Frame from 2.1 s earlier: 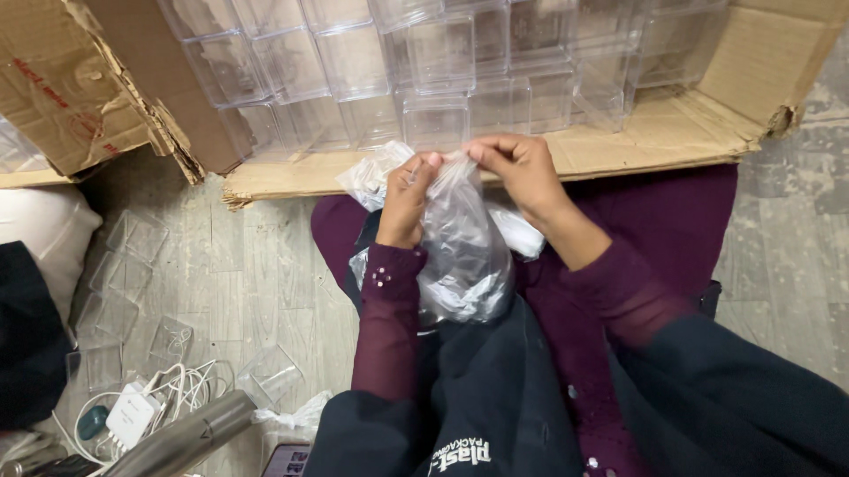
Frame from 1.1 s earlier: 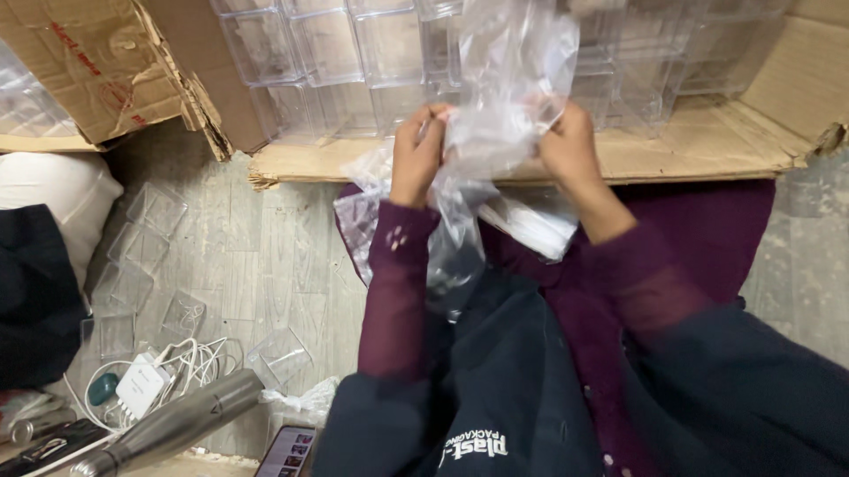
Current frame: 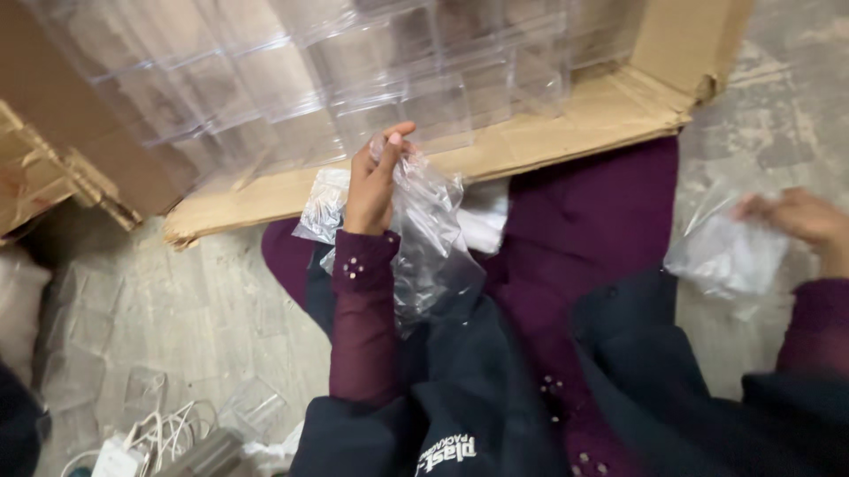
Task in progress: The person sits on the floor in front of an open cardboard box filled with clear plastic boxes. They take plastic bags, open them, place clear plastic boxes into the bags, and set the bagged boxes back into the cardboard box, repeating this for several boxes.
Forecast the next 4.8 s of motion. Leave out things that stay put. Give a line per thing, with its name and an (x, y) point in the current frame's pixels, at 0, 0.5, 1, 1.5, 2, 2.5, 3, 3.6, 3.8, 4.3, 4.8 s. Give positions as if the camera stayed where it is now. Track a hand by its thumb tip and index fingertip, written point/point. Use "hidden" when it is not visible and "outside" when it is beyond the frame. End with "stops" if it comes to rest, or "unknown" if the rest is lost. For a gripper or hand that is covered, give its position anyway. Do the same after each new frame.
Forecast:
clear plastic bag: (427, 238) (452, 244) (460, 239) (485, 198) (499, 173) (504, 246) (724, 262) hidden hidden hidden hidden
clear plastic box: hidden hidden hidden hidden (475, 137) (507, 263) (721, 263) hidden hidden hidden hidden
left hand: (398, 137)/(411, 126) (443, 148)/(457, 138) (441, 144)/(456, 139) (420, 138)/(415, 145) (420, 124)/(424, 113) (489, 137)/(486, 135) (459, 135)/(464, 125) (412, 122)/(430, 113) (383, 120)/(411, 112) (404, 136)/(421, 123) (424, 153)/(439, 151)
right hand: (726, 196)/(723, 217) (769, 64)/(761, 57) (478, 161)/(474, 155) (510, 114)/(501, 120) (517, 110)/(509, 91) (529, 178)/(509, 186) (756, 198)/(773, 206) (472, 173)/(459, 139) (446, 178)/(441, 169) (454, 169)/(455, 154) (461, 139)/(462, 137)

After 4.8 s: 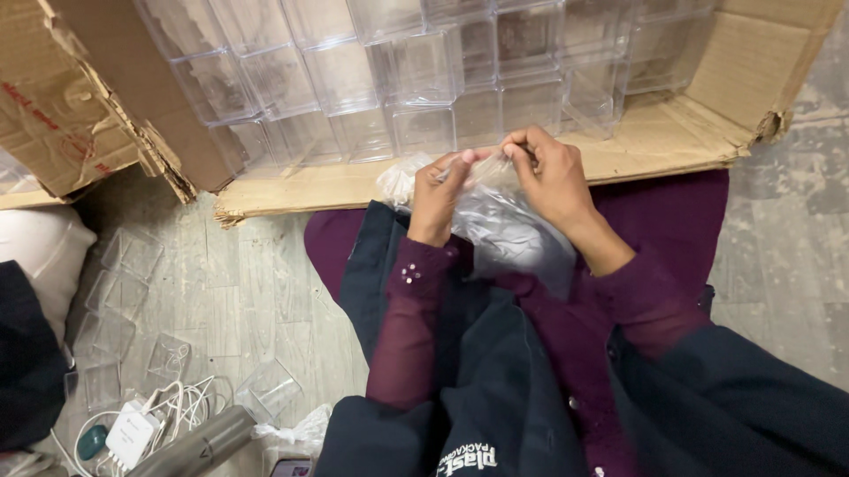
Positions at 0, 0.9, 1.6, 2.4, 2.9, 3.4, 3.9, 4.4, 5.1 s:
clear plastic bag: (511, 225) (434, 117) (561, 209) (813, 109) hidden hidden hidden hidden hidden
clear plastic bag: hidden hidden hidden (527, 185) (534, 170) (490, 217) (424, 101) (580, 186) (778, 259)
clear plastic box: (422, 73) (437, 75) (563, 188) (815, 106) hidden hidden hidden hidden hidden
clear plastic box: hidden hidden hidden hidden hidden (411, 78) (419, 85) (586, 179) (776, 268)
left hand: (468, 159)/(481, 158) (396, 68)/(393, 67) (519, 155)/(521, 155) (495, 104)/(530, 106) (496, 103)/(530, 113) (439, 149)/(448, 164) (377, 67)/(374, 61) (529, 152)/(538, 146) (469, 127)/(437, 85)
right hand: (506, 148)/(507, 146) (479, 53)/(464, 27) (596, 165)/(591, 154) (846, 160)/(842, 165) (546, 166)/(552, 144) (541, 142)/(536, 169) (461, 51)/(447, 29) (619, 163)/(616, 154) (804, 215)/(799, 228)

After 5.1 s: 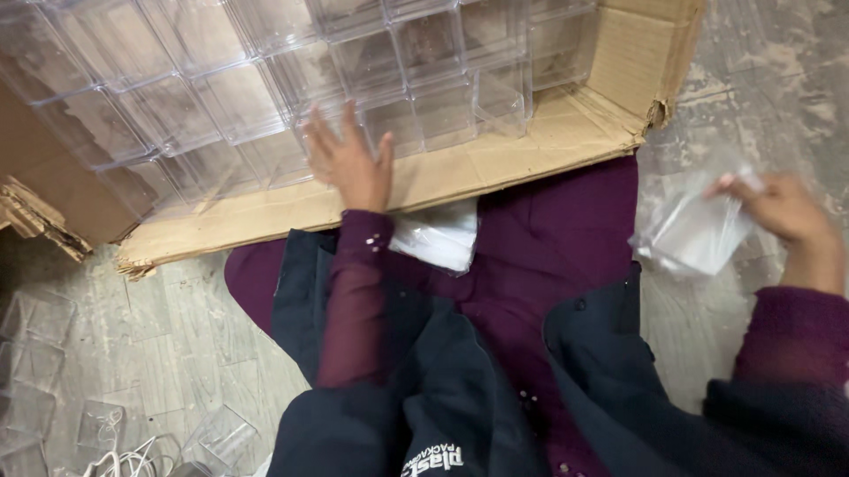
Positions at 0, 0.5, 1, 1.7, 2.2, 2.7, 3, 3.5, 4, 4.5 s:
clear plastic box: (348, 143) (343, 145) (391, 144) (393, 143) hidden hidden hidden hidden hidden hidden
clear plastic box: (501, 95) (501, 95) (512, 84) (521, 75) (412, 137) (410, 153) (395, 161) (401, 159) (403, 163) (420, 146)
left hand: (392, 134)/(351, 96) (375, 151)/(331, 121) (389, 157)/(341, 126) (362, 142)/(344, 125) (362, 144)/(379, 101) (332, 138)/(370, 105) (348, 134)/(395, 123) (361, 131)/(408, 126) (360, 133)/(409, 128) (361, 136)/(385, 120)
right hand: (711, 182)/(710, 194) outside (514, 76)/(509, 64) (558, 43)/(560, 32) (445, 105)/(431, 99) (453, 130)/(446, 111) (425, 188)/(427, 138) (419, 207)/(388, 105) (425, 211)/(388, 113) (435, 185)/(432, 88)

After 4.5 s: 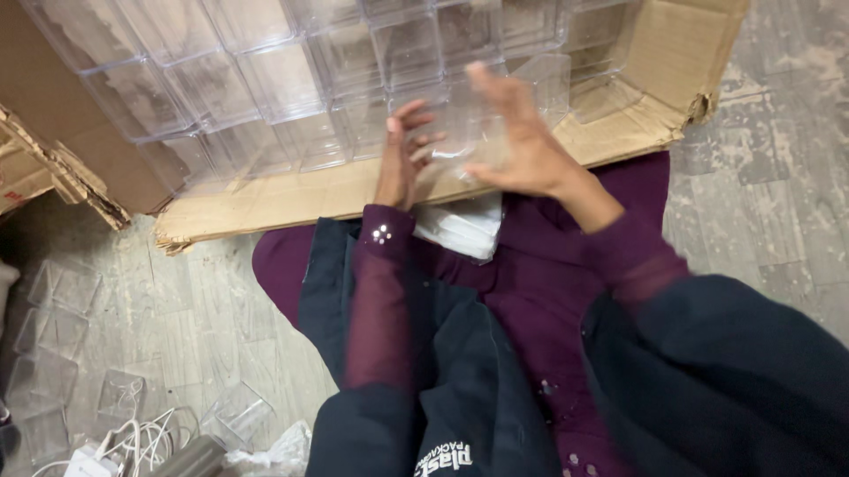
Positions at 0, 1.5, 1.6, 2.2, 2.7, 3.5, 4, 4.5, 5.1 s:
clear plastic box: hidden (479, 136) (482, 137) (483, 96) stops
clear plastic box: (458, 133) (472, 102) (476, 100) hidden hidden hidden hidden hidden hidden
clear plastic box: (544, 87) (564, 89) (574, 71) (491, 145) stops
packet of plastic bags: (460, 227) (460, 227) (460, 227) (445, 233) (478, 284) (386, 253) (398, 261) (404, 265) (396, 260)
bunch of whitish plastic bags: hidden hidden hidden hidden hidden hidden hidden (392, 206) (367, 102)
left hand: (393, 122)/(416, 107) (457, 145)/(433, 111) (457, 149)/(437, 115) (402, 118)/(433, 114) (336, 247)/(400, 281) (346, 231)/(318, 190) (345, 234)/(349, 181) (372, 222)/(362, 221) (324, 187)/(338, 173)
right hand: (467, 172)/(474, 75) (576, 105)/(570, 44) (579, 104)/(581, 40) (466, 253)/(462, 209) (551, 259)/(518, 247) (431, 285)/(398, 263) (387, 174)/(377, 173) (390, 200)/(393, 185) (409, 107)/(409, 87)

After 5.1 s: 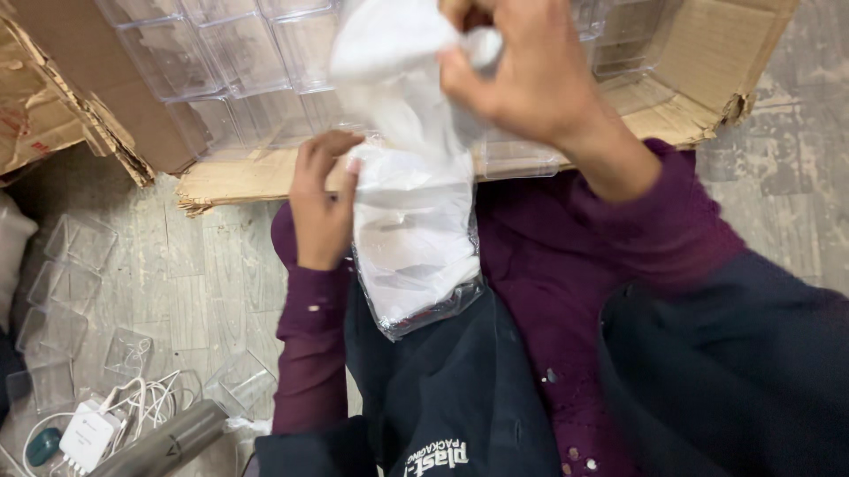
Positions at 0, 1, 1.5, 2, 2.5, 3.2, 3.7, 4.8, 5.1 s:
clear plastic box: hidden hidden hidden hidden hidden (517, 103) (517, 103) (517, 103) (506, 117)
clear plastic box: (523, 128) (523, 128) (523, 128) (523, 128) (547, 173) (725, 219) hidden hidden hidden
packet of plastic bags: (415, 238) (394, 211) stops
bunch of whitish plastic bags: (405, 73) (469, 219) (481, 226) (463, 253) (477, 246) (509, 208) (514, 200) (484, 233) (477, 221)
clear plastic bag: hidden hidden hidden (518, 212) (553, 202) (737, 206) hidden hidden hidden
clear plastic bag: hidden hidden hidden hidden hidden hidden hidden (535, 204) (506, 151)
left hand: (350, 159)/(363, 148) (451, 154)/(459, 146) (475, 144)/(461, 146) (467, 152)/(464, 174) (491, 153)/(502, 148) (535, 119)/(543, 121) (512, 114)/(529, 136) (487, 133)/(488, 151) (460, 107)/(450, 90)
right hand: (446, 81)/(448, 61) (498, 163)/(498, 160) (519, 157)/(513, 149) (587, 155)/(579, 173) (586, 146)/(578, 131) (762, 178)/(749, 183) outside/(848, 80) (611, 137)/(594, 163) (555, 93)/(540, 78)

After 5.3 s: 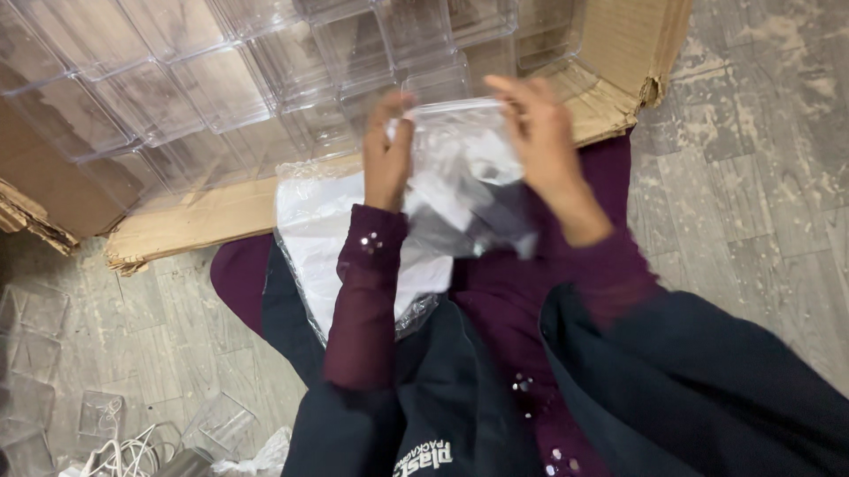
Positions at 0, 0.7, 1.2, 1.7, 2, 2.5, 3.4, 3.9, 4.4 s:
clear plastic box: (436, 90) (436, 90) (436, 90) (436, 90) (436, 90) (436, 90) (439, 108) (523, 154) (640, 229)
clear plastic box: (462, 143) (587, 230) hidden hidden hidden hidden hidden hidden hidden
bunch of whitish plastic bags: (431, 232) (485, 220) (479, 201) (481, 199) (478, 204) (457, 213) (456, 207) (462, 240) (501, 201)
clear plastic bag: (467, 172) (593, 210) hidden hidden hidden hidden hidden hidden hidden
clear plastic bag: hidden hidden hidden hidden hidden (468, 160) (446, 132) (521, 177) (637, 194)
left hand: (411, 125)/(414, 105) (501, 123)/(506, 121) (459, 111)/(487, 122) (478, 133)/(479, 128) (471, 128)/(470, 128) (431, 122)/(442, 133) (399, 99)/(386, 96) (467, 135)/(471, 132) (521, 108)/(518, 110)
right hand: (509, 117)/(498, 94) (619, 171)/(595, 179) (742, 77)/(733, 74) (507, 134)/(507, 129) (504, 122)/(499, 112) (501, 101)/(479, 102) (472, 71)/(464, 62) (548, 133)/(556, 120) (663, 176)/(633, 156)

